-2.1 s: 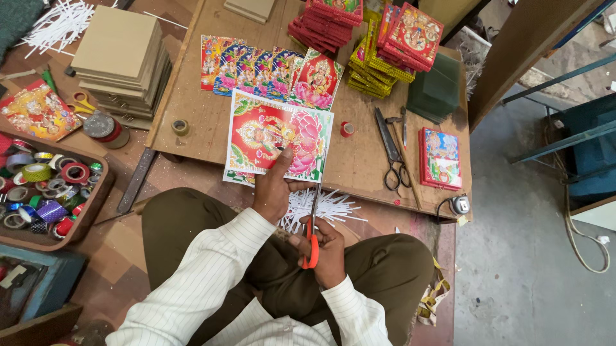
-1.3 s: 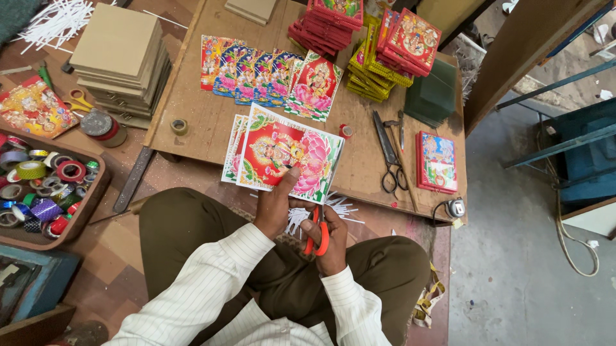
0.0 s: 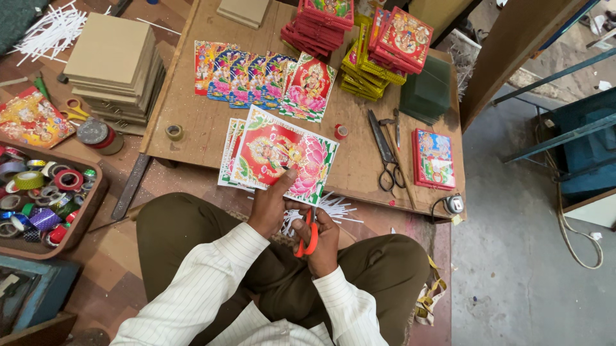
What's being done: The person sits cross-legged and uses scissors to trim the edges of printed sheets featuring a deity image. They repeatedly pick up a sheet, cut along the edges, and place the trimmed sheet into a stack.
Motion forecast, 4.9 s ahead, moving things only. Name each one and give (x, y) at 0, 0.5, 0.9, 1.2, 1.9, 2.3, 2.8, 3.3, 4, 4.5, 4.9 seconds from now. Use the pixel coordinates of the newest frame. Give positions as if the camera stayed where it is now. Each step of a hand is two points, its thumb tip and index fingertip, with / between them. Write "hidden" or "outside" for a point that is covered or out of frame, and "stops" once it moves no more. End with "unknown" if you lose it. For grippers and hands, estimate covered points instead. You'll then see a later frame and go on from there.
orange-handled scissors: (311, 215) (312, 216) (343, 196) (353, 187) (320, 228) (316, 230) (316, 232) (317, 232) stops
red deity print: (284, 156) (284, 159) (283, 159) (292, 173) (275, 144) (280, 149) (282, 150) (286, 153) (294, 165) (299, 174) (300, 175)
left hand: (292, 171)/(302, 174) (290, 175)/(300, 175) (284, 178)/(293, 173) (284, 185)/(287, 171) (262, 147)/(268, 142) (267, 152)/(273, 150) (269, 153)/(275, 151) (273, 154)/(279, 155) (281, 165)/(287, 166) (286, 174)/(288, 179) (286, 174)/(289, 179)
right hand: (295, 220)/(299, 213) (296, 219)/(300, 206) (319, 210)/(328, 197) (327, 201)/(339, 187) (305, 262)/(306, 235) (300, 259)/(305, 239) (298, 256)/(304, 240) (299, 259)/(305, 241) (300, 247)/(308, 234) (305, 235)/(308, 217) (303, 233)/(308, 219)

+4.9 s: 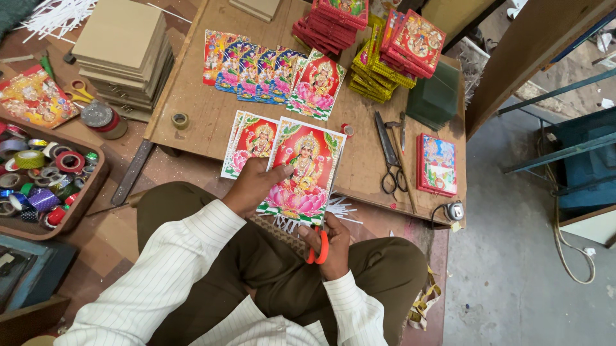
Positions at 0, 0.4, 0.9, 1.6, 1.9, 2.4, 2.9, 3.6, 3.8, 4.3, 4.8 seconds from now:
orange-handled scissors: (321, 231) (323, 226) (320, 227) (355, 176) (381, 168) (375, 189) (312, 184) (313, 191) stops
red deity print: (302, 171) (303, 176) (303, 175) (291, 198) (313, 168) (319, 152) (276, 102) (278, 123) (280, 125) stops
left hand: (289, 169)/(292, 175) (289, 175)/(294, 174) (291, 175)/(295, 173) (286, 192)/(282, 192) (274, 139)/(280, 147) (315, 169)/(324, 165) (272, 119)/(281, 112) (279, 138)/(286, 133) (280, 140)/(284, 134) stops
right hand: (302, 229)/(307, 216) (306, 224)/(311, 210) (300, 221)/(306, 211) (333, 201)/(342, 181) (348, 184)/(365, 169) (347, 190)/(362, 180) (299, 212)/(299, 191) (295, 214)/(301, 201) (296, 215)/(302, 202) stops

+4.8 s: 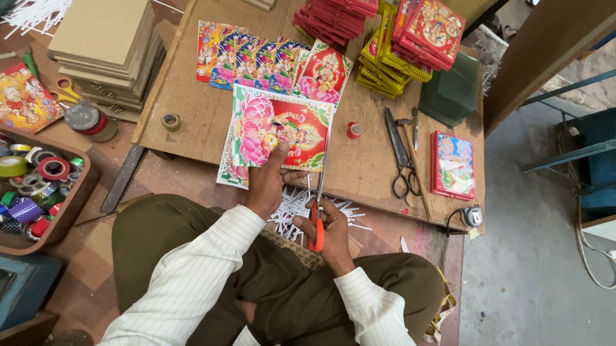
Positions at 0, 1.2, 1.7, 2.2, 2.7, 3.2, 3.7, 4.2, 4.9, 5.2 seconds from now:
orange-handled scissors: (318, 200) (325, 202) (324, 204) (342, 193) (377, 181) (335, 191) (320, 202) stops
red deity print: (282, 129) (299, 146) (302, 146) (306, 150) (321, 162) (297, 125) (290, 119) stops
left hand: (283, 144)/(290, 137) (298, 161)/(308, 160) (300, 163)/(310, 162) (301, 165)/(310, 161) (306, 164)/(313, 167) (287, 130)/(289, 135) (281, 122)/(286, 127) (283, 127)/(286, 130) stops
right hand: (296, 221)/(307, 210) (306, 210)/(315, 203) (304, 210)/(315, 201) (318, 204)/(327, 195) (350, 187)/(363, 178) (316, 212)/(324, 196) (302, 230)/(308, 212) (301, 227)/(309, 212) stops

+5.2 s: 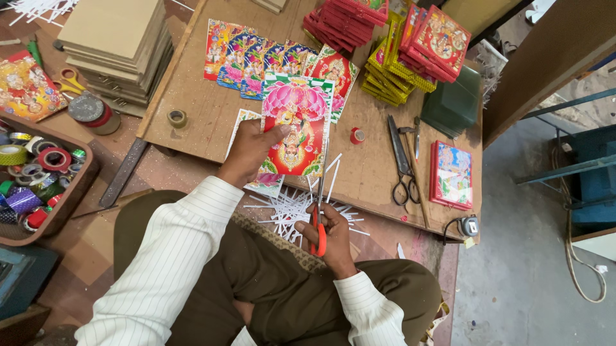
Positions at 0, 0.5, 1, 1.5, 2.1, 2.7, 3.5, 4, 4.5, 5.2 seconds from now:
orange-handled scissors: (320, 204) (321, 205) (327, 210) (326, 212) (330, 213) (332, 214) (331, 199) (352, 183) (364, 183) (355, 208)
red deity print: (295, 125) (302, 134) (312, 148) (312, 149) (316, 160) (318, 164) (302, 148) (284, 139) (256, 141) (247, 160)
left hand: (287, 129)/(291, 130) (294, 137)/(295, 140) (301, 151)/(302, 156) (301, 150)/(302, 154) (307, 162)/(304, 168) (308, 166)/(306, 168) (294, 150)/(296, 151) (279, 142)/(281, 140) (253, 145)/(254, 138) (238, 170)/(242, 163)
right hand: (299, 226)/(309, 215) (299, 225)/(308, 212) (309, 216)/(313, 206) (304, 215)/(313, 207) (313, 213)/(317, 200) (311, 209)/(317, 199) (306, 211)/(320, 200) (352, 191)/(359, 180) (365, 189)/(367, 177) (368, 207)/(357, 194)

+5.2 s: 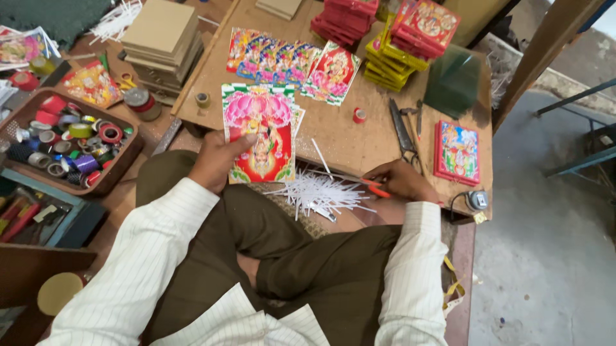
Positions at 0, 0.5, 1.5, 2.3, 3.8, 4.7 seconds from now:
orange-handled scissors: (358, 180) (359, 177) (362, 152) stops
red deity print: (260, 133) (267, 136) (347, 85) (340, 70) stops
thin pile of white-bordered deity prints: (298, 119) (298, 119) (298, 119) (321, 108) (341, 118) (335, 123)
left hand: (252, 140)/(256, 136) (262, 141)/(265, 137) (248, 138)/(248, 141) (301, 125)/(295, 111) outside outside
right hand: (378, 190)/(368, 179) (380, 188)/(373, 179) (374, 109)/(377, 110) (342, 138)/(345, 121) (345, 140)/(347, 132) (346, 139)/(349, 132)

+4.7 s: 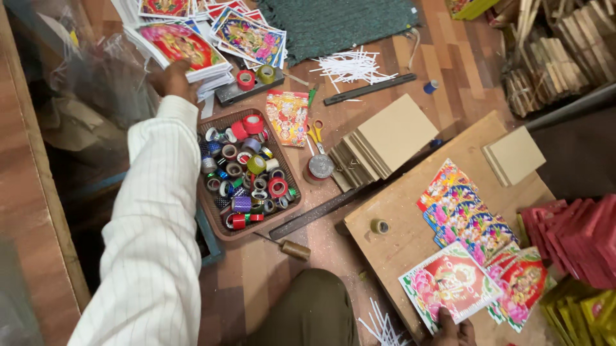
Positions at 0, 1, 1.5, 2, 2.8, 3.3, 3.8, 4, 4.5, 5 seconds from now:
thin pile of white-bordered deity prints: (450, 286) (400, 256) stops
thick stack of deity prints: (179, 47) outside (448, 324) (432, 316) (424, 316) (432, 325) (437, 329) (436, 329) (442, 337) (453, 331)
left hand: (184, 52)/(167, 46) (446, 345)/(459, 343) (419, 258)/(415, 252) (381, 294)/(383, 293) (382, 317)/(389, 298) (387, 326)/(393, 303) (386, 328)/(401, 313) (388, 329)/(401, 308) (386, 316)/(397, 299) (452, 316)/(453, 298)
right hand: (446, 306)/(454, 300) outside (448, 322)/(441, 310) (433, 319)/(427, 311) (414, 330)/(416, 332) outside outside outside outside outside/(449, 333)

